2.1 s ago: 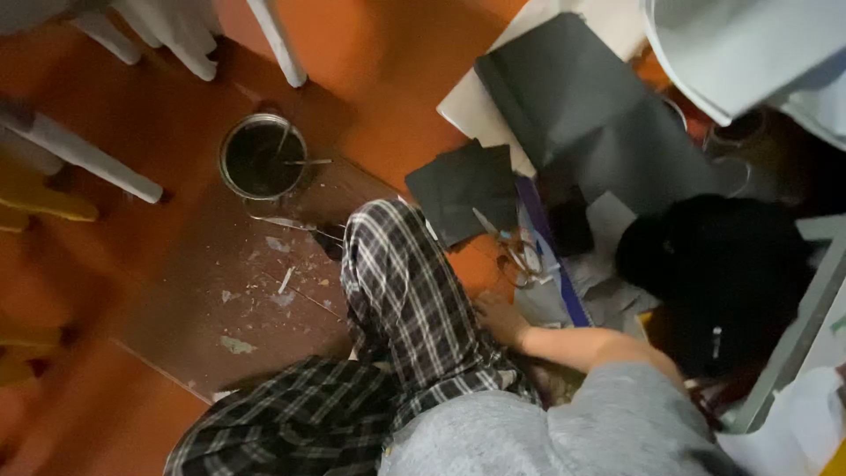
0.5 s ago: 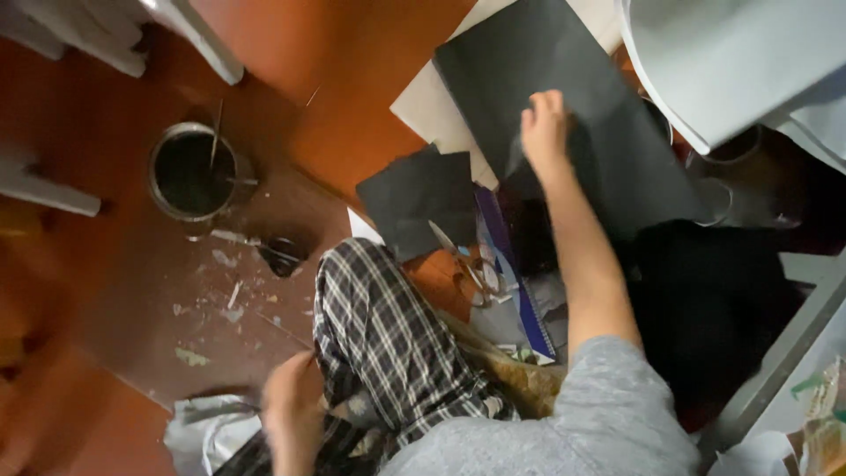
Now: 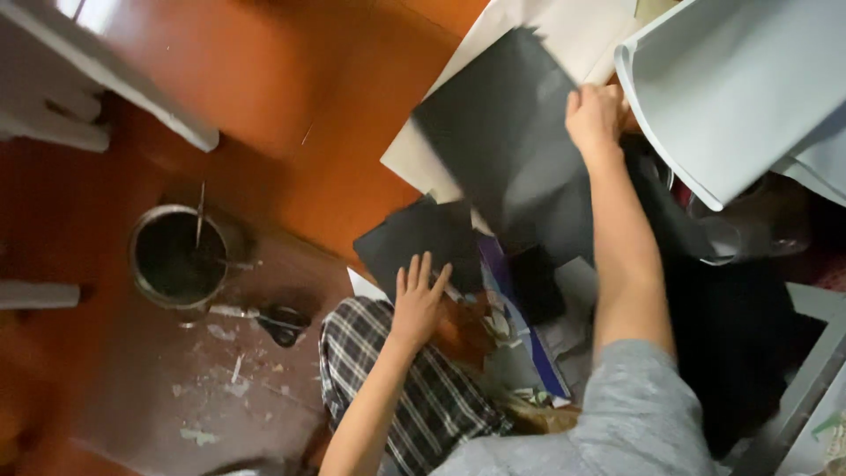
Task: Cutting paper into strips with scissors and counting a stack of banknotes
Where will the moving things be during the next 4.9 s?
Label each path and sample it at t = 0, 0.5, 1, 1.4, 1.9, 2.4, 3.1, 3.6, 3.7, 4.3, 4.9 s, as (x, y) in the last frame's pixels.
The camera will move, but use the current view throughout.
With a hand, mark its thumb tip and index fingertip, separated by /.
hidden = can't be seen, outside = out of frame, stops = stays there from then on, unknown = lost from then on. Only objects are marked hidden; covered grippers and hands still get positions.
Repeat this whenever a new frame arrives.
folded white paper sheet: hidden hidden outside outside outside (381, 155) outside outside outside outside outside
yellow-handled scissors: (476, 315) (476, 315) (476, 315) (476, 315) (476, 315) hidden hidden hidden hidden (478, 300) outside
left hand: (442, 302)/(448, 267) (460, 307)/(454, 253) (453, 308)/(451, 254) (457, 305)/(456, 252) (464, 302)/(459, 250) (431, 294)/(433, 273) outside outside outside outside outside
right hand: (572, 96)/(582, 101) (583, 72)/(603, 57) (648, 38)/(645, 31) (634, 64)/(630, 69) (650, 52)/(638, 59) (438, 225)/(432, 223) outside outside outside (495, 323)/(496, 313) outside/(370, 462)

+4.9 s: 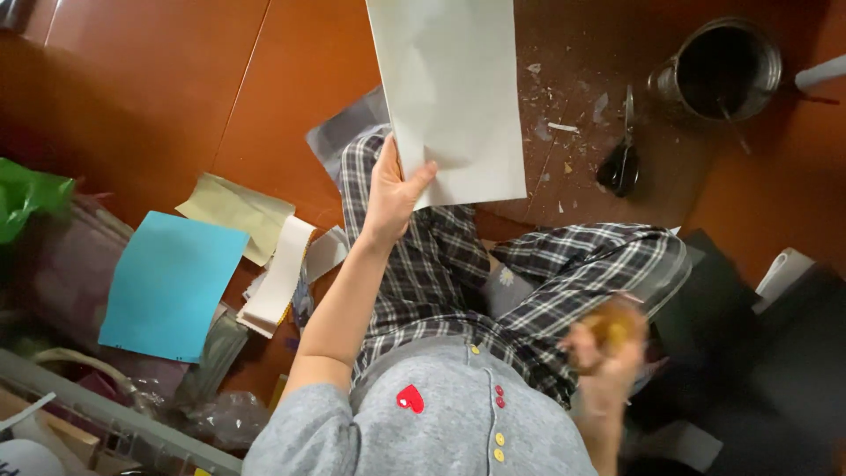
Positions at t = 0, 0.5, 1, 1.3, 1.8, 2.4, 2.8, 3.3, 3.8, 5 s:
folded white paper sheet: (449, 95) (435, 113) (439, 117) (440, 118) (475, 127) (507, 95) (509, 69) (523, 82) (528, 93) (529, 102)
yellow-handled scissors: (609, 327) (502, 280) (502, 271) (502, 269) (512, 265) (547, 188) (544, 144) (553, 125) (551, 130) (553, 123)
left hand: (434, 161)/(418, 123) (421, 176)/(387, 126) (423, 181)/(395, 135) (424, 182)/(401, 136) (439, 196)/(427, 156) (486, 143)/(474, 124) (484, 123)/(479, 103) (491, 135)/(488, 119) (492, 143)/(490, 125) (499, 154)/(495, 134)
right hand: (578, 326)/(615, 298) (484, 296)/(485, 255) (484, 284)/(481, 255) (483, 281)/(480, 257) (492, 272)/(483, 252) (526, 187)/(506, 194) (529, 151)/(509, 171) (532, 134)/(518, 150) (532, 135)/(518, 148) (540, 121)/(525, 136)

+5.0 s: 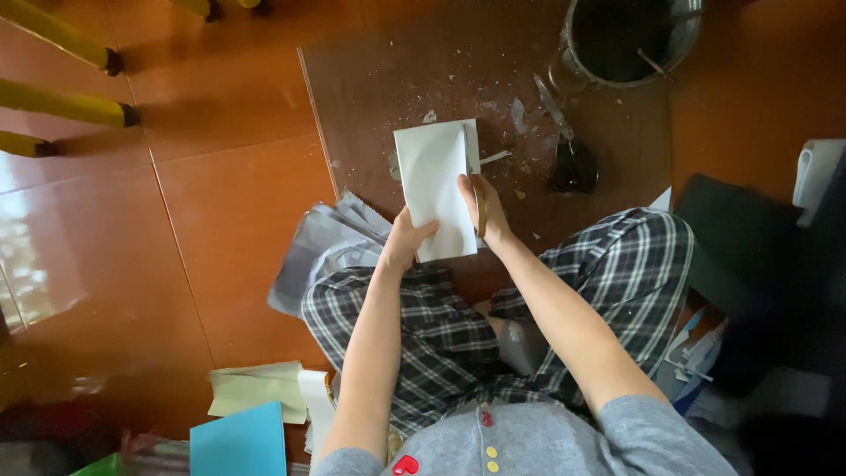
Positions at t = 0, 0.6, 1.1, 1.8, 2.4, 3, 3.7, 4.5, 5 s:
folded white paper sheet: (436, 188) (411, 175) (368, 163) (373, 164) (389, 170) (415, 174) (435, 185) (435, 189) (426, 188)
yellow-handled scissors: (473, 185) (465, 195) (465, 258) (464, 252) (459, 248) (463, 239) (470, 219) (470, 195) (460, 175)
left hand: (443, 225)/(430, 200) (434, 215)/(425, 202) (400, 198)/(389, 192) (406, 200)/(397, 195) (419, 207)/(410, 204) (435, 215)/(426, 212) (448, 227)/(440, 221) stops
right hand: (463, 172)/(460, 185) (439, 212)/(452, 200) (449, 270)/(454, 252) (446, 259)/(452, 259) (440, 254)/(464, 216) (447, 237)/(447, 246) (449, 219)/(453, 206) (452, 187)/(454, 187) (439, 168)/(444, 180)

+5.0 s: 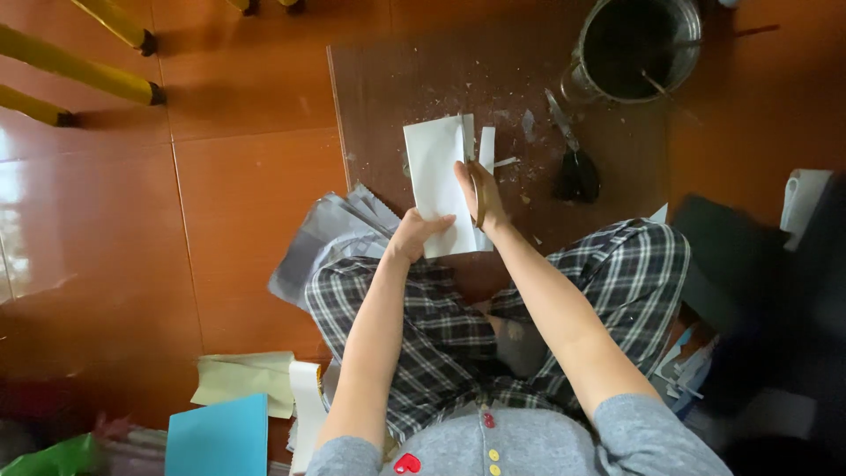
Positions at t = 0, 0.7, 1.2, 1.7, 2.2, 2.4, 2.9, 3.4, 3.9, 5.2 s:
folded white paper sheet: (438, 182) (387, 159) (378, 157) (393, 157) (402, 161) (403, 164) (405, 165) (421, 171) (434, 174) (428, 176)
yellow-handled scissors: (472, 172) (474, 229) (472, 248) (464, 244) (459, 238) (460, 238) (458, 237) (464, 231) (468, 224) (456, 175)
left hand: (459, 219)/(452, 213) (418, 186)/(411, 184) (409, 181)/(403, 181) (423, 187)/(415, 184) (432, 191)/(425, 192) (433, 191)/(426, 193) (430, 188)/(423, 191) (436, 190)/(427, 196) stops
right hand: (453, 162)/(456, 176) (457, 236)/(464, 225) (460, 256)/(463, 243) (450, 252)/(458, 245) (439, 244)/(449, 242) (443, 246)/(457, 247) (443, 244)/(449, 215) (447, 236)/(453, 239) (451, 224)/(453, 228) (440, 163)/(440, 180)

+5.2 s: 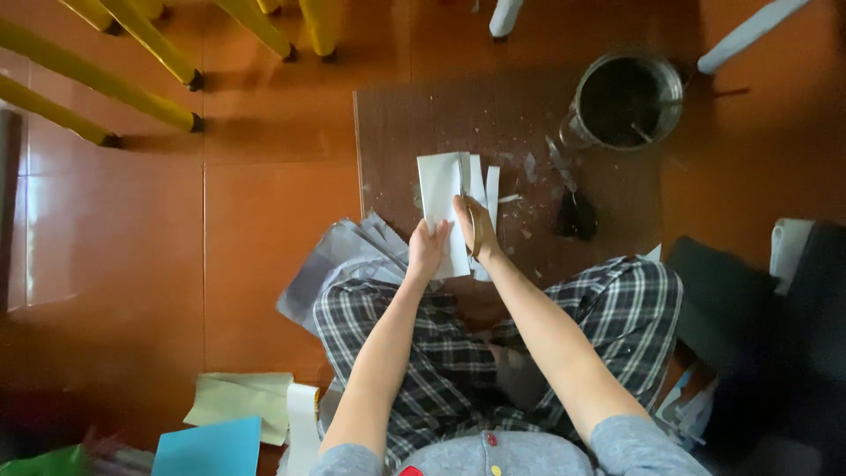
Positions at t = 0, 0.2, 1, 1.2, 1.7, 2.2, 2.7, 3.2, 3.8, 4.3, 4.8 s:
folded white paper sheet: (442, 209) (439, 208) (470, 307) (475, 312) (476, 318) (471, 307) (465, 305) (463, 305) (463, 307) (456, 300) (453, 303)
yellow-handled scissors: (468, 209) (462, 202) (511, 320) (518, 326) (520, 331) (506, 301) (508, 308) (505, 306) (507, 313) stops
left hand: (451, 219)/(443, 228) (447, 219)/(438, 227) (434, 266)/(438, 284) (432, 265)/(438, 271) (422, 263)/(426, 262) (416, 267)/(422, 277) (414, 261)/(419, 266) (409, 260)/(415, 266) (407, 258)/(413, 260) (396, 253)/(401, 259) (392, 255)/(397, 263)
right hand: (454, 197)/(453, 213) (448, 188)/(446, 197) (489, 335)/(486, 297) (500, 346)/(492, 316) (504, 355)/(488, 325) (492, 323)/(486, 299) (491, 325)/(482, 301) (491, 325)/(492, 313) (491, 331)/(479, 307) stops

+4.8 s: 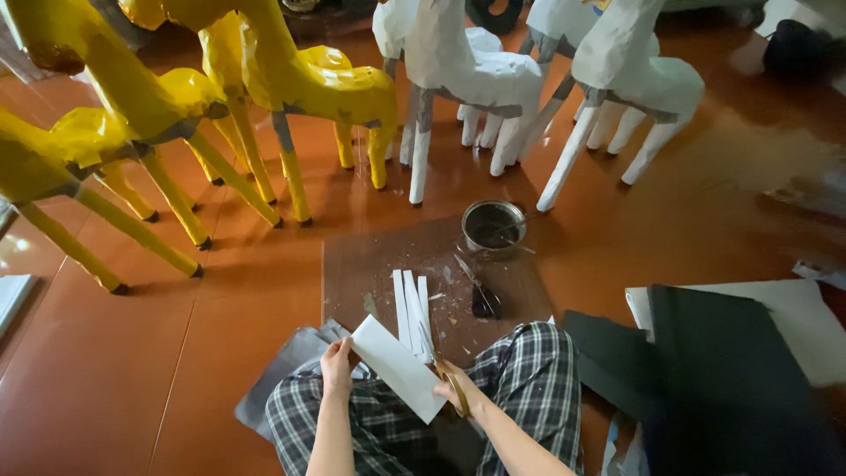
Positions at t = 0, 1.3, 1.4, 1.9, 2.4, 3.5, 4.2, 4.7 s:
folded white paper sheet: (399, 369) (405, 356) (400, 363) (394, 376) (363, 346) (375, 359) (359, 365) (336, 367)
yellow-handled scissors: (443, 372) (453, 364) (447, 367) (442, 376) (411, 361) (422, 369) (408, 372) (417, 375)
left hand: (348, 335)/(352, 341) (399, 344)/(409, 341) (389, 340)/(403, 341) (349, 334)/(355, 319) (364, 336)/(347, 327) (375, 363)/(351, 346) (361, 364)/(337, 354) (337, 366)/(317, 357)
right hand: (429, 386)/(419, 365) (435, 376)/(427, 363) (431, 382)/(420, 365) (427, 390)/(414, 375) (394, 377)/(393, 366) (411, 382)/(405, 370) (398, 395)/(391, 377) (405, 391)/(399, 374)

